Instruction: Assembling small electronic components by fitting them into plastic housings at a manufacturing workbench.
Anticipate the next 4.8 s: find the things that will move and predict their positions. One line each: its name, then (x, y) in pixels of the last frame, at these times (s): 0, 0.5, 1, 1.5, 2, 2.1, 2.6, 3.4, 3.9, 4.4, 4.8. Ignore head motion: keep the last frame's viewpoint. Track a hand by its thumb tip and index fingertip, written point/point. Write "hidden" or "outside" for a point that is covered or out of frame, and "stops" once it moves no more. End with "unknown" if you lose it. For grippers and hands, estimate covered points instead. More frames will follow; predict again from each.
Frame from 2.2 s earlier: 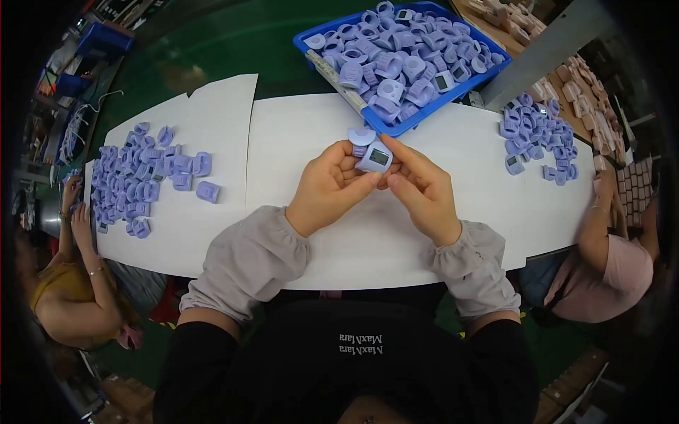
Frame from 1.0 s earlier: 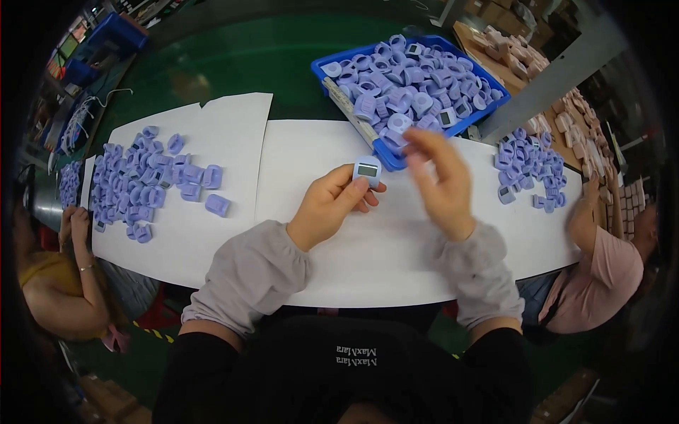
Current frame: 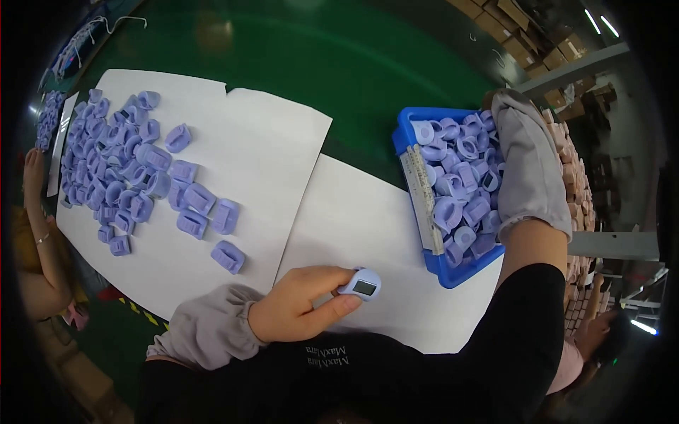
lavender ring counter with screen: (363, 284) (358, 271) (419, 282) (411, 282) (415, 281) (415, 283) (414, 284) (412, 285) (416, 289) (417, 287) (497, 275)
left hand: (355, 304)/(362, 293) (351, 291)/(361, 281) (406, 297)/(420, 281) (403, 295)/(412, 284) (402, 296)/(413, 284) (401, 296)/(411, 285) (402, 300)/(412, 287) (399, 301)/(412, 285) (405, 305)/(415, 292) (408, 302)/(416, 297) (336, 303)/(348, 297)
right hand: (479, 113)/(486, 99) (523, 148)/(515, 126) (413, 310)/(430, 263) (406, 302)/(422, 264) (410, 299)/(418, 268) (412, 301)/(418, 271) (412, 300)/(418, 274) (409, 302)/(420, 270) (412, 304)/(419, 276) (403, 301)/(417, 273) (484, 284)/(502, 270)

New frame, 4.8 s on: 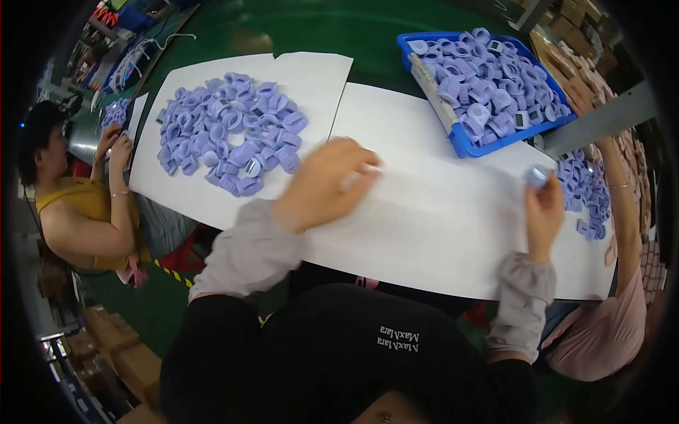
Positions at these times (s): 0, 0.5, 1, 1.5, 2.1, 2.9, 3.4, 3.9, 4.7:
lavender ring counter with screen: hidden (384, 151) (446, 160) (438, 161) (442, 162) (479, 64) (444, 49) stops
lavender ring counter with screen: hidden hidden hidden hidden hidden hidden hidden (378, 130) (434, 157)
left hand: (367, 177)/(374, 164) (368, 153)/(377, 147) (428, 162)/(444, 161) (426, 175)/(440, 170) (431, 177)/(441, 174) (356, 151)/(356, 138) (273, 123)/(272, 113) (363, 130)/(368, 119) (425, 166)/(434, 158)
right hand: (528, 188)/(542, 171) (457, 187)/(459, 150) (436, 180)/(442, 146) (430, 192)/(436, 143) (439, 189)/(442, 145) (481, 82)/(479, 54) (487, 72)/(461, 50) (429, 185)/(424, 160) (434, 179)/(443, 153)

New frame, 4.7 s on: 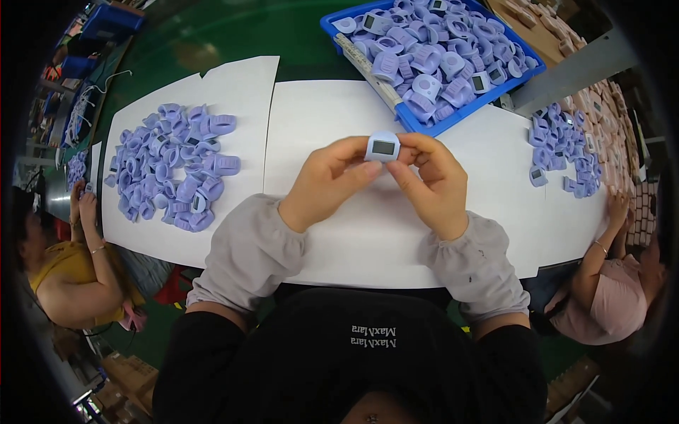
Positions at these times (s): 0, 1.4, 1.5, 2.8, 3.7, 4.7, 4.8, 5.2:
lavender ring counter with screen: (383, 147) (453, 72) (457, 56) (443, 41) stops
lavender ring counter with screen: (226, 164) hidden hidden (384, 159) (384, 152) (393, 158) (422, 131) hidden
left hand: (373, 161)/(383, 148) (269, 164)/(278, 144) (249, 165)/(258, 143) (374, 174)/(396, 156) (374, 175)/(390, 156) (376, 172)/(380, 162) (347, 164)/(348, 145) (219, 138)/(215, 119)
right hand: (388, 172)/(394, 140) (446, 107)/(446, 69) (455, 83)/(455, 47) (384, 182)/(378, 135) (392, 178)/(383, 132) (403, 171)/(396, 133) (426, 143)/(426, 104) (434, 14)/outside

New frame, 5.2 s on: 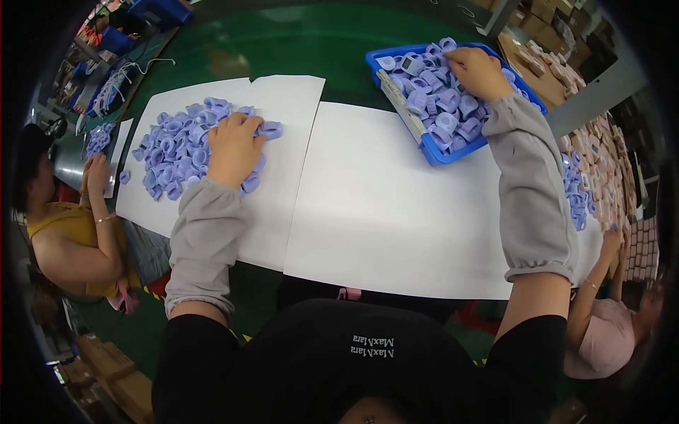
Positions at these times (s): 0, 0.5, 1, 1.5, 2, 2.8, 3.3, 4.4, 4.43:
lavender ring counter with screen: hidden (389, 162) (397, 180) (405, 175) (408, 174) (410, 175) (412, 177) hidden hidden
lavender ring counter with screen: (271, 130) (271, 130) (271, 130) (271, 130) (271, 130) (271, 130) (271, 130) (305, 119) (324, 122)
left hand: (260, 141)/(260, 123) (374, 158)/(384, 151) (386, 173)/(388, 174) (398, 191)/(406, 181) (400, 189)/(408, 179) (399, 189)/(409, 180) (401, 189)/(409, 180) (298, 126)/(298, 121) (314, 128)/(315, 125)
right hand: (458, 63)/(448, 49) (412, 184)/(410, 144) (393, 201)/(395, 163) (406, 194)/(410, 155) (410, 194)/(408, 156) (412, 193)/(409, 161) (413, 194)/(410, 163) (545, 187)/(562, 175) (539, 184)/(556, 170)

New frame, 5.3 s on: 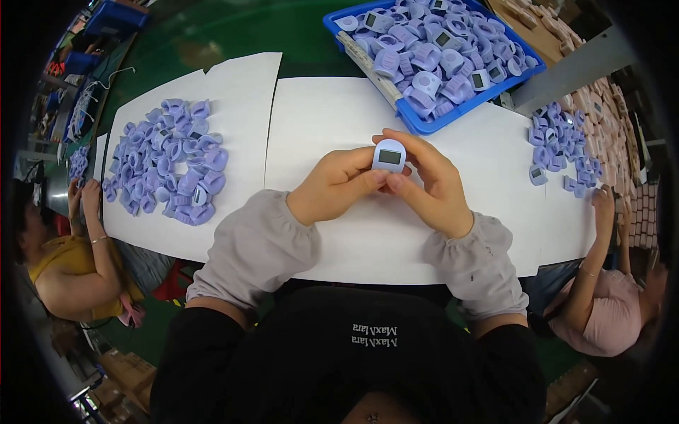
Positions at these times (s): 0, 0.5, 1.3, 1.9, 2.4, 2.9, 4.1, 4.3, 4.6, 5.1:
lavender ring counter with screen: (389, 156) (389, 156) (392, 158) (392, 159) (392, 158) (392, 158) (546, 144) hidden hidden hidden
lavender ring counter with screen: (199, 195) (199, 195) (199, 195) (199, 195) (199, 195) (199, 195) (199, 195) (199, 195) (235, 188) (338, 211)
bunch of lavender ring counters: (197, 189) (197, 189) (197, 189) (197, 189) (197, 189) (197, 189) (197, 189) (190, 190) (228, 172) (311, 137)
bunch of lavender ring counters: hidden hidden hidden hidden hidden (183, 120) (183, 120) (183, 120) (183, 120) (199, 125)
left hand: (383, 175)/(401, 162) (386, 173)/(404, 166) (384, 178)/(402, 167) (385, 178)/(403, 167) (384, 178)/(402, 167) (386, 177)/(402, 166) (215, 185)/(182, 142) (193, 216)/(158, 172) (243, 202)/(214, 157) (190, 74)/(168, 67)
right hand: (392, 180)/(385, 134) (394, 179)/(390, 134) (397, 178)/(390, 142) (397, 178)/(391, 143) (397, 178)/(390, 143) (395, 177)/(390, 141) (538, 152)/(552, 137) (559, 152)/(571, 143) (520, 145)/(529, 123) (398, 177)/(387, 159)

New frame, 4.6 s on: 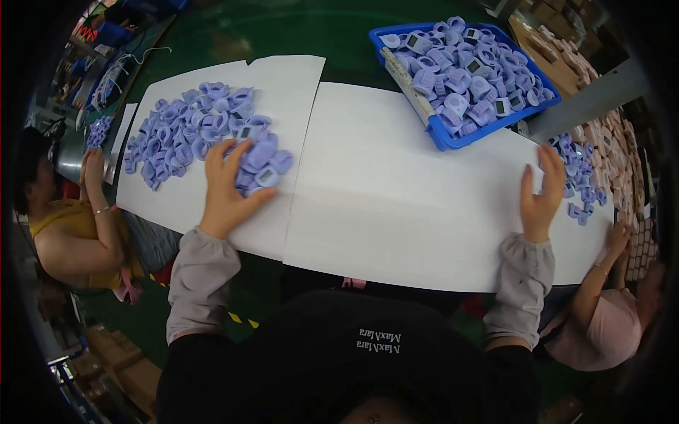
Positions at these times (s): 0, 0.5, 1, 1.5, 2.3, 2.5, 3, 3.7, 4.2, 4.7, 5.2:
lavender ring counter with screen: (267, 176) (364, 210) (378, 221) (439, 159) (438, 169) stops
bunch of lavender ring counters: (258, 161) (339, 141) stops
bunch of lavender ring counters: (221, 105) (233, 113) (285, 141) (290, 132) stops
left hand: (270, 192)/(249, 144) (233, 62)/(211, 51) (311, 100)/(311, 97) (434, 170)/(431, 146) (429, 188)/(438, 177) stops
right hand: (531, 168)/(541, 148) (422, 186)/(415, 168) (383, 238)/(381, 218) (447, 174)/(443, 166) (439, 189)/(444, 154) (438, 189)/(444, 153) (443, 190)/(445, 157) stops

